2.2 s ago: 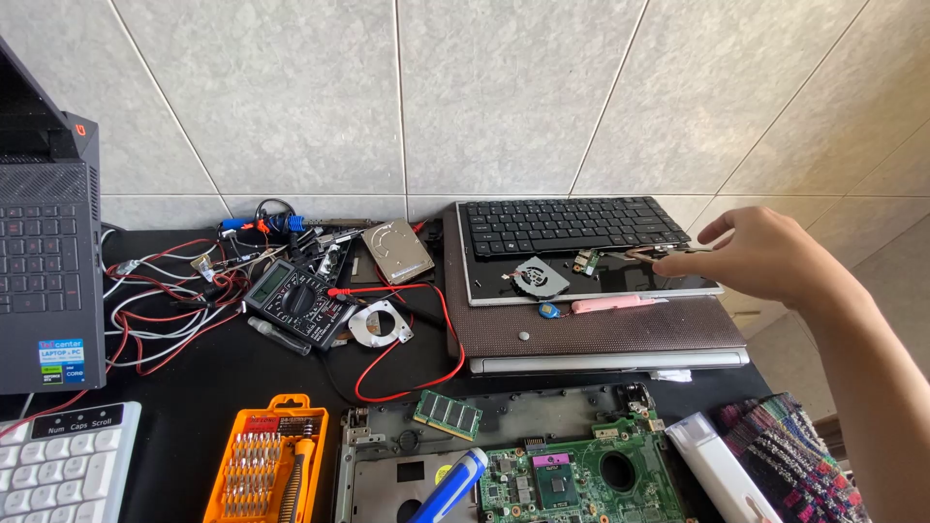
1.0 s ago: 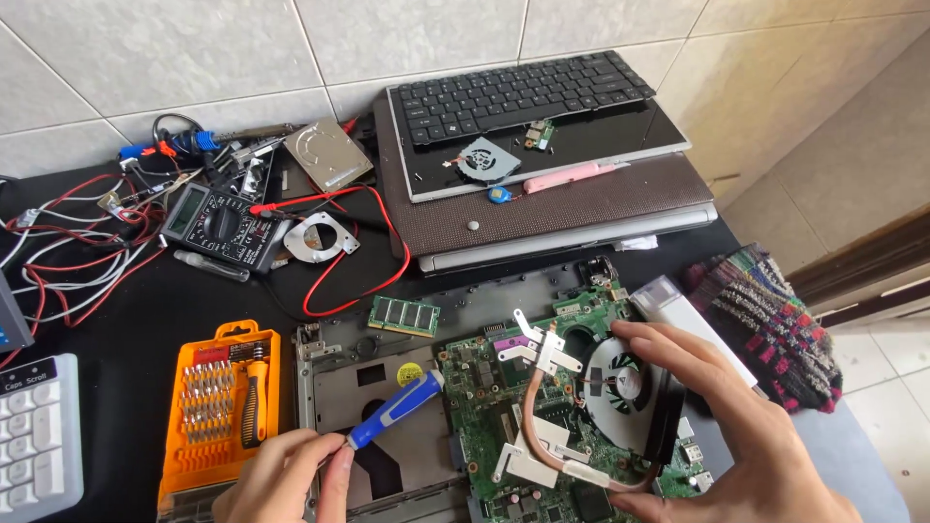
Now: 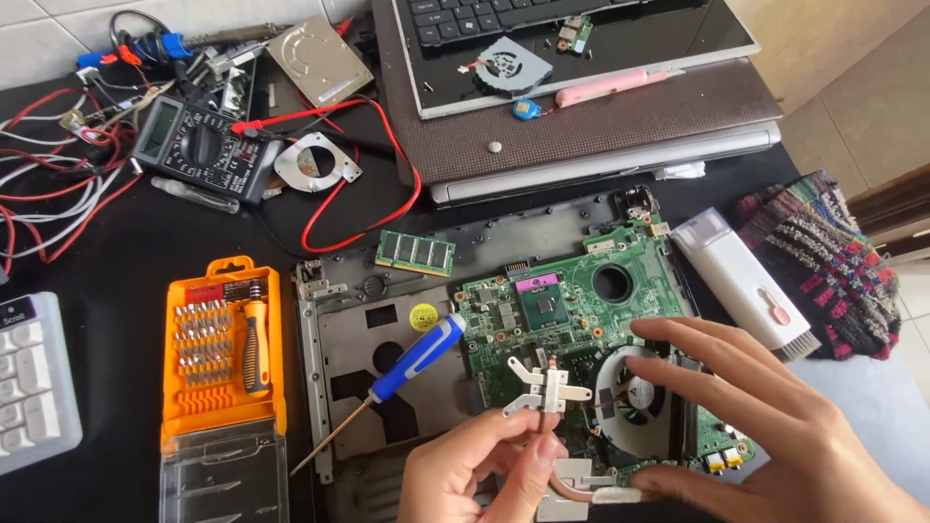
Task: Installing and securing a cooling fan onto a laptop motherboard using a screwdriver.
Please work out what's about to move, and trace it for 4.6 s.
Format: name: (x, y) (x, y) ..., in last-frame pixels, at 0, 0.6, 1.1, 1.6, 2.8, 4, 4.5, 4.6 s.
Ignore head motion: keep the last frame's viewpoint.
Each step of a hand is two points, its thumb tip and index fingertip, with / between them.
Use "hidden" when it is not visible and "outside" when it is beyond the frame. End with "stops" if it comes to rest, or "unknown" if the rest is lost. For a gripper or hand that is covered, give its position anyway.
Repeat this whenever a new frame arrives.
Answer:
laptop cooling fan with copper heat pipe: (619, 418) (633, 291) (585, 288) (596, 288) (611, 303) stops
left hand: (557, 432)/(563, 428) (461, 405)/(477, 388) (481, 414)/(492, 399) (481, 413)/(492, 397) (482, 411)/(493, 396) stops
right hand: (640, 479)/(624, 356) (656, 329)/(638, 258) (615, 325)/(578, 257) (632, 327)/(587, 264) (649, 339)/(605, 273) (645, 341)/(606, 276) (634, 340)/(607, 284) (631, 339)/(605, 287)

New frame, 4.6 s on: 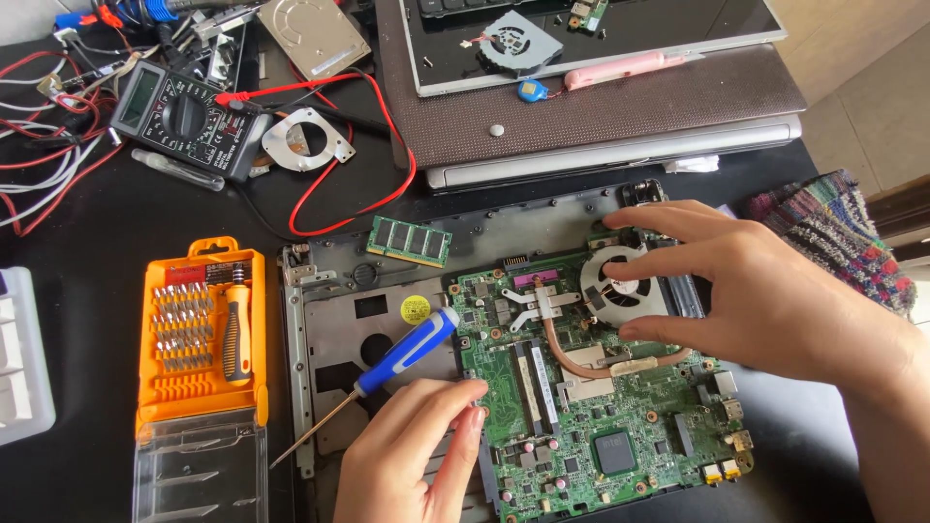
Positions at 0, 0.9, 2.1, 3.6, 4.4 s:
laptop cooling fan with copper heat pipe: (613, 302) (640, 302) (650, 307) stops
left hand: (474, 413)/(486, 393) (548, 327)/(574, 341) (558, 312)/(568, 329) (591, 319)/(578, 349) (578, 324)/(578, 346)
right hand: (629, 338)/(605, 282) (622, 302)/(605, 277) (639, 278)/(613, 268) stops

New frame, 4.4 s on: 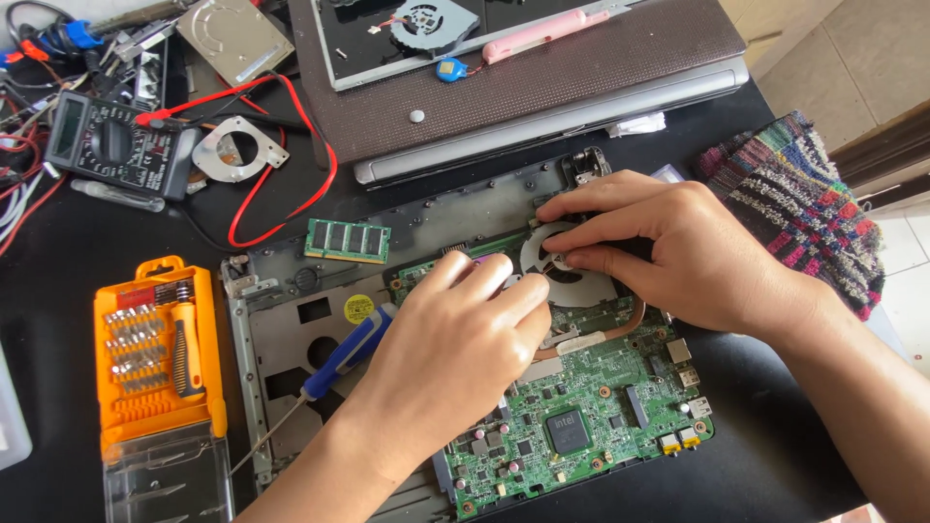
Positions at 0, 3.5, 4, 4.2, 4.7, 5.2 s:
laptop cooling fan with copper heat pipe: (575, 285) (530, 304) stops
blue and grey screwdriver: (318, 384) (528, 392) (526, 397) (513, 399) (514, 403) (521, 422)
left hand: (513, 308)/(515, 330) (521, 395)/(533, 399) (520, 411)/(525, 414) (509, 399)/(525, 415) (517, 413)/(513, 414) (497, 397)/(524, 409)

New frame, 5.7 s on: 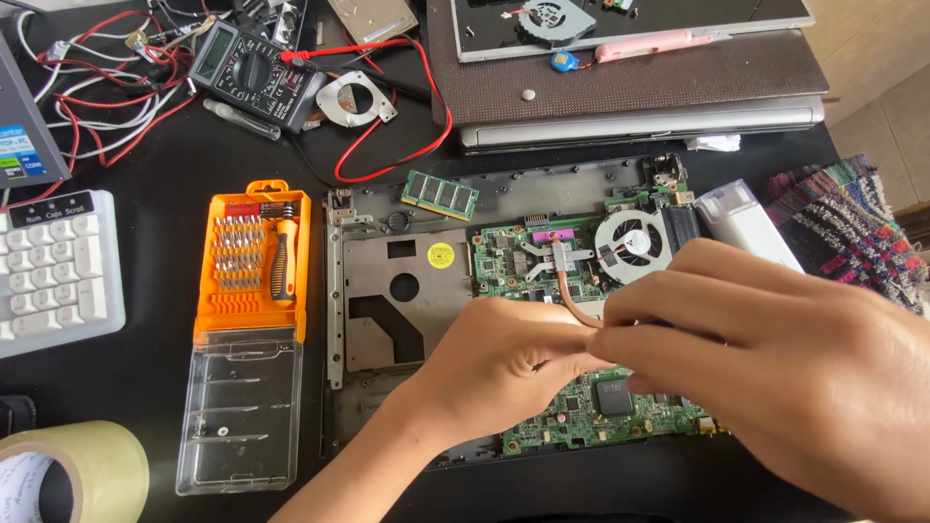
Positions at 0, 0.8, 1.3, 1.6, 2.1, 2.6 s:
left hand: (599, 360)/(627, 355) (600, 363)/(598, 371) (592, 358)/(621, 366) (579, 351)/(618, 368) (563, 356)/(597, 362) (580, 361)/(580, 373)
right hand: (627, 364)/(595, 341) (613, 358)/(692, 365) (623, 377)/(677, 361) (605, 378)/(689, 356) (653, 364)/(596, 360) (588, 380)/(585, 277)

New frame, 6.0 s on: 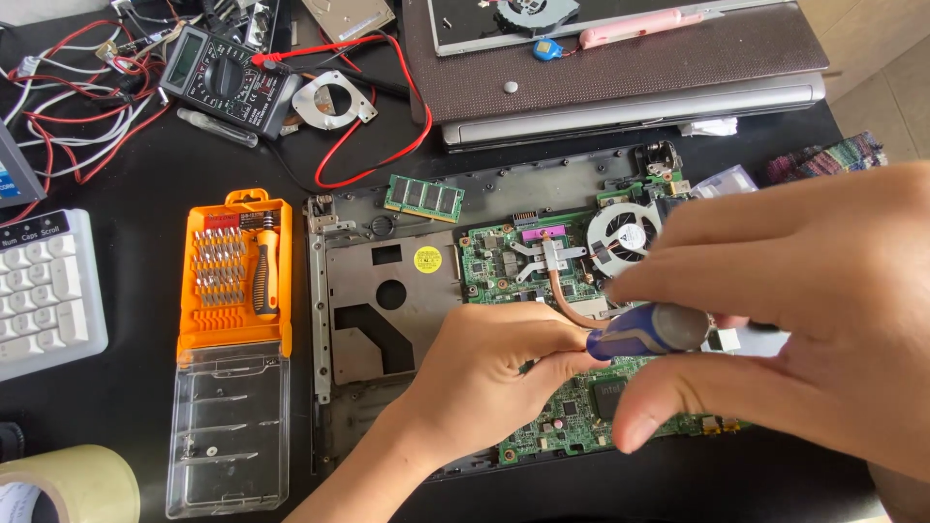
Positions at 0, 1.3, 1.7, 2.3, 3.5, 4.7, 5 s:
blue and grey screwdriver: (610, 341) (689, 279) (684, 270) (711, 274) (681, 283) (670, 281) (684, 274)
left hand: (599, 361)/(594, 362) (674, 300)/(644, 331) (644, 292)/(621, 320) (663, 310)/(606, 323) (638, 304)/(607, 319) (622, 298)/(605, 324) (649, 309)/(604, 312)

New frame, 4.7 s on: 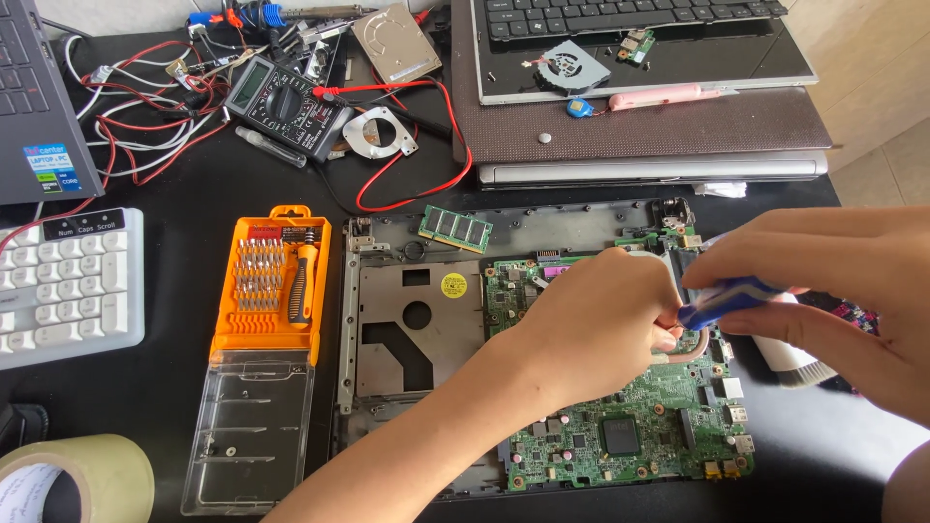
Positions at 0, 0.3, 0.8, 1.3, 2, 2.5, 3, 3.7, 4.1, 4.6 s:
blue and grey screwdriver: (695, 314) (707, 309) (695, 320) (724, 310) (710, 331) (720, 325) (720, 332) (740, 315) (755, 325) (723, 332)
left hand: (646, 328)/(631, 349) (671, 340)/(632, 338) (653, 332)/(629, 350) (697, 355)/(635, 343) (657, 337)/(618, 329) (616, 270)/(567, 265) (606, 263)/(555, 272) (628, 272)/(608, 291) (634, 269)/(592, 288) (627, 261)/(573, 273)
right hand: (725, 315)/(689, 281) (705, 333)/(715, 278) (734, 329)/(708, 310) (708, 339)/(773, 314) (715, 345)/(712, 322) (712, 327)/(742, 322) (728, 353)/(733, 329) (719, 316)/(780, 338) (709, 324)/(802, 367) (725, 346)/(737, 325)

